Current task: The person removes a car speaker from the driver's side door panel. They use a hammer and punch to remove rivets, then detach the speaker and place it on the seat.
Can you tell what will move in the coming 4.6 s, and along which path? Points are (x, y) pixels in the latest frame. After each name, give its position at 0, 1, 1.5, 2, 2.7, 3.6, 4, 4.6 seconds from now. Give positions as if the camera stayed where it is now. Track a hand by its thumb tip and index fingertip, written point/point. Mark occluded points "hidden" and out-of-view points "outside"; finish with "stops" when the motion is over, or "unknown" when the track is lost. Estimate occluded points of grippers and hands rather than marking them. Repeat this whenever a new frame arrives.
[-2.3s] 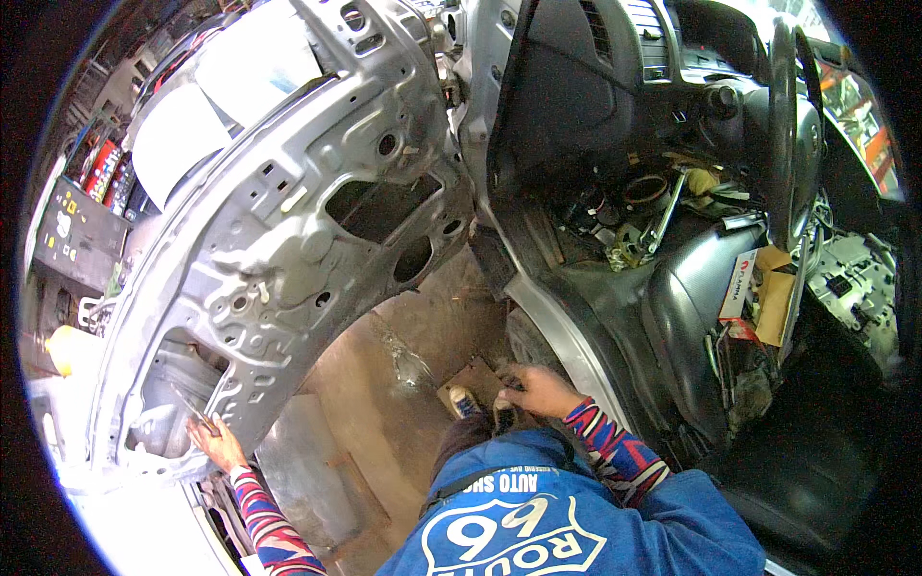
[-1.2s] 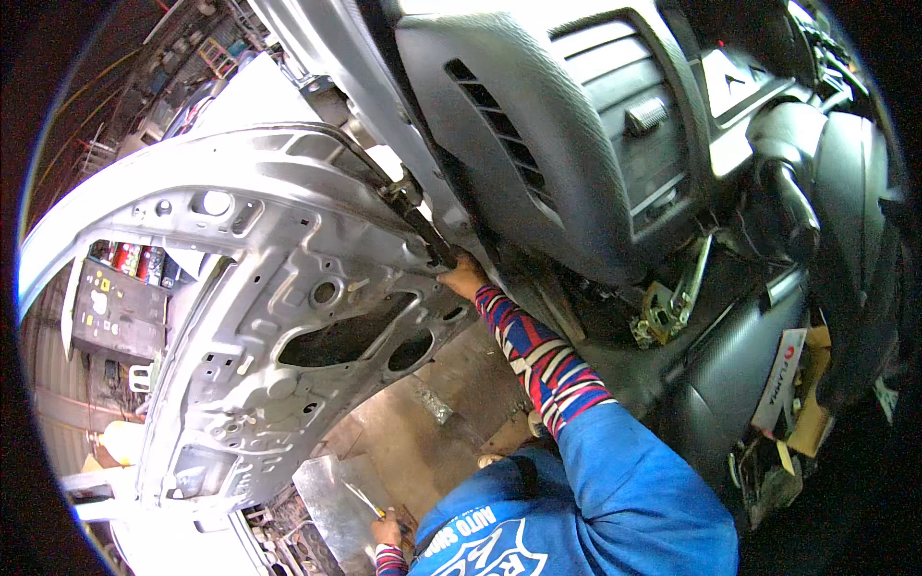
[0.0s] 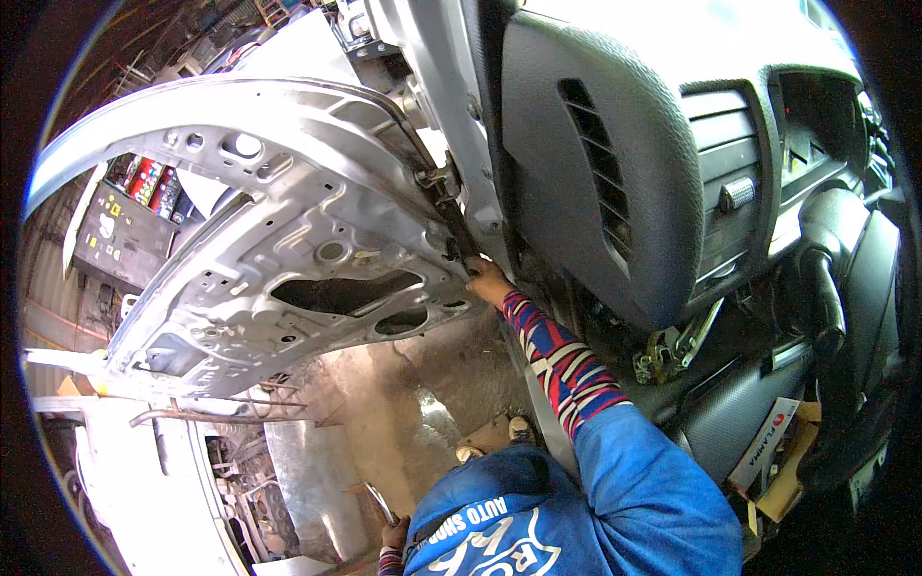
right hand: (464, 287)/(466, 258) (442, 238)/(445, 241) (441, 242)/(442, 245) (446, 235)/(446, 242) (450, 240)/(453, 247) (449, 249)/(450, 253) (452, 244)/(449, 247) (489, 218)/(484, 223)

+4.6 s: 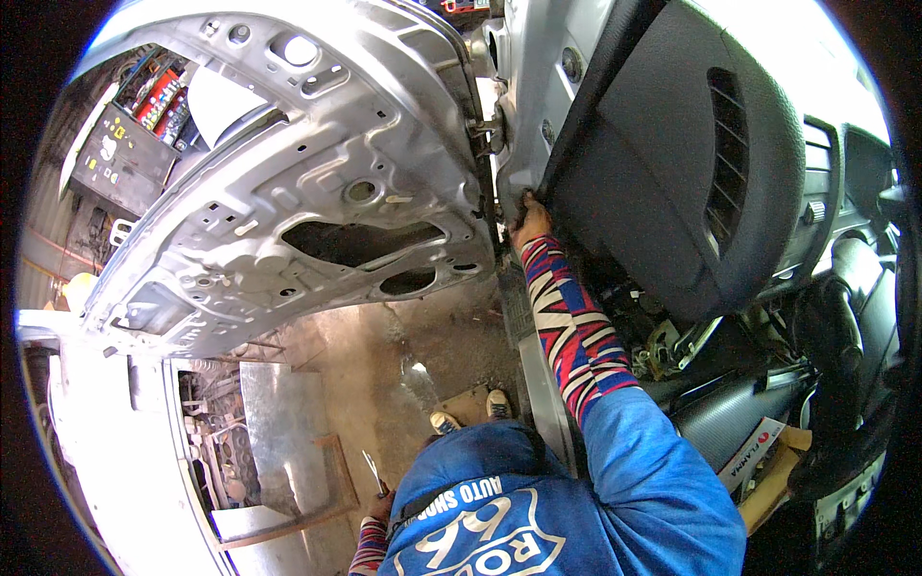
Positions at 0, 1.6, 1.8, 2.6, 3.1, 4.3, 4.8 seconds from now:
long-nose pliers: (377, 477) (388, 462) (393, 455) (375, 454) (354, 452) hidden (549, 355)
thin metal punch: hidden (528, 379) (546, 380) (674, 386) (730, 448) hidden hidden
left hand: (396, 487)/(400, 496) (406, 478)/(406, 486) (404, 467)/(403, 473) (382, 471)/(382, 474) (361, 467)/(359, 469) (399, 466)/(390, 455) (518, 401)/(519, 372)
right hand: (530, 191)/(523, 195) (529, 366)/(525, 369) (546, 367)/(544, 370) (686, 383)/(678, 371) (748, 454)/(747, 418) (681, 457)/(676, 443) (604, 553)/(617, 519)

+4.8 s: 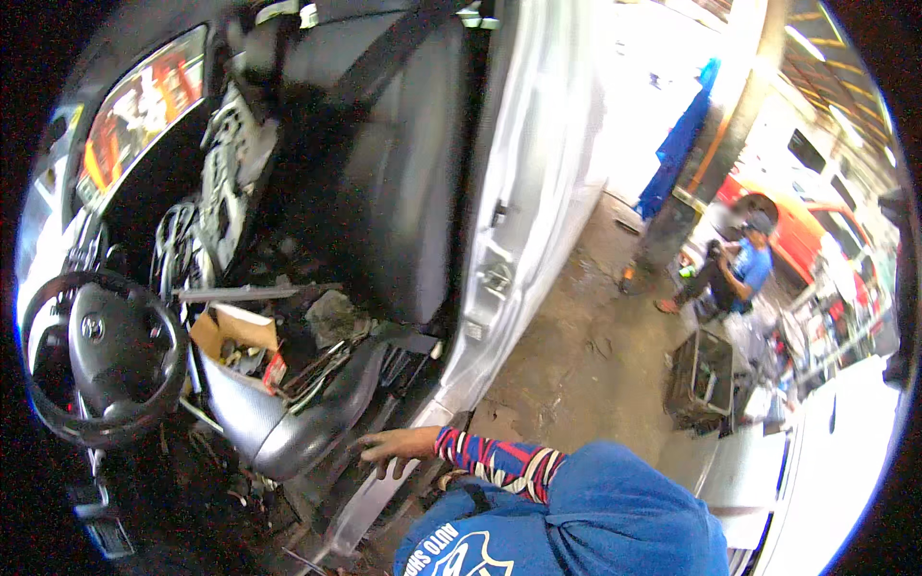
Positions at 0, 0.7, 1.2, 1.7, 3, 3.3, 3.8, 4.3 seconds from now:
long-nose pliers: (304, 562) (374, 494) (367, 497) (377, 507) (382, 490) hidden hidden hidden
thin metal punch: hidden (382, 461) (377, 451) (391, 442) (426, 428) (465, 387) (478, 365) (466, 354)
left hand: (348, 566)/(336, 570) (395, 510)/(394, 496) (388, 521)/(386, 502) (383, 540)/(380, 509) (383, 523)/(380, 498) (358, 514)/(374, 503) (405, 471)/(420, 457) (453, 455)/(460, 435)
right hand: (364, 459)/(353, 450) (367, 489)/(361, 469) (352, 461)/(352, 469) (371, 439)/(363, 445) (399, 429)/(393, 437) (437, 397)/(419, 395) (458, 375)/(456, 382) (448, 367)/(445, 372)

